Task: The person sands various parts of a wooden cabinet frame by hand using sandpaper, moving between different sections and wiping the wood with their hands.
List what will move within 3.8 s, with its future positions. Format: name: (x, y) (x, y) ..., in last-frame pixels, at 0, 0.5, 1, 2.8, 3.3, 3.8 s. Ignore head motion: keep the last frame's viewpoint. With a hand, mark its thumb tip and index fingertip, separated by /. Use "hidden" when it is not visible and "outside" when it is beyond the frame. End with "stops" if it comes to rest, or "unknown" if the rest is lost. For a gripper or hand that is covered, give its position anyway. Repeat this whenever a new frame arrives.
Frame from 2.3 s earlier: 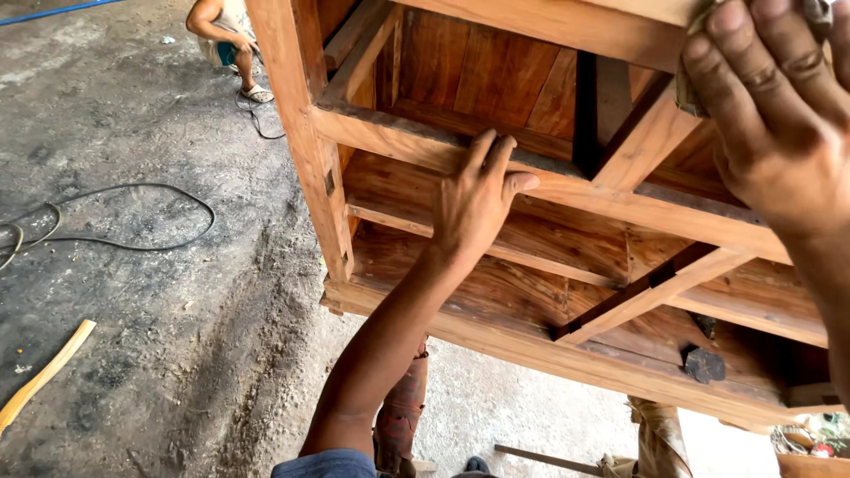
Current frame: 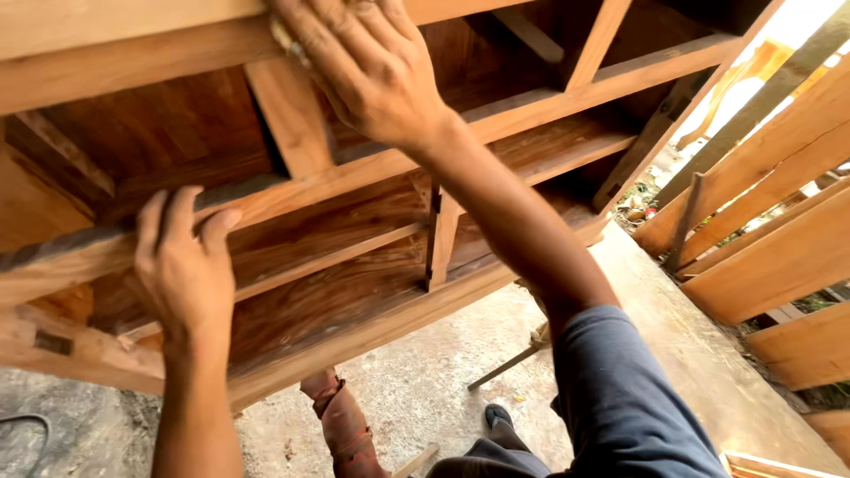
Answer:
folded piece of sandpaper: (291, 40) (479, 11) outside hidden hidden hidden
left hand: (234, 213)/(194, 196) (458, 155)/(415, 108) (439, 138)/(391, 120) (520, 145)/(496, 100) (514, 157)/(494, 124) (518, 129)/(523, 88)
right hand: (346, 28)/outside outside outside unknown

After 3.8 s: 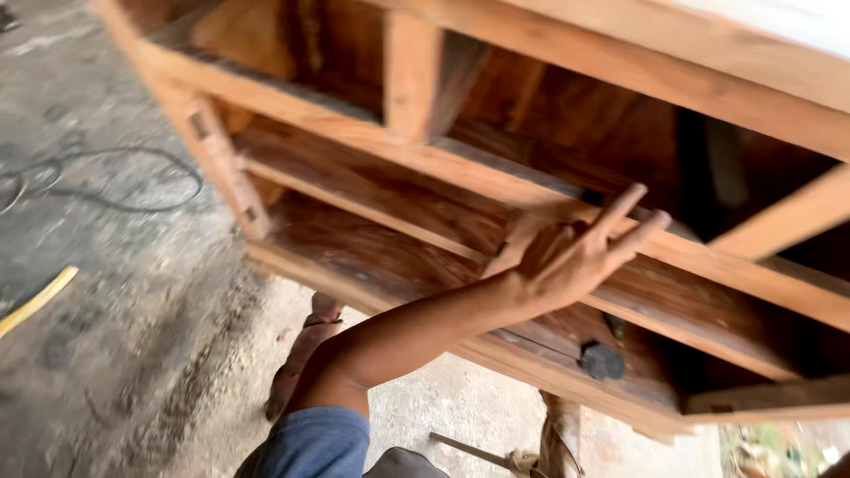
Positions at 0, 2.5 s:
left hand: (602, 241)/(632, 208) (643, 277)/(654, 247)

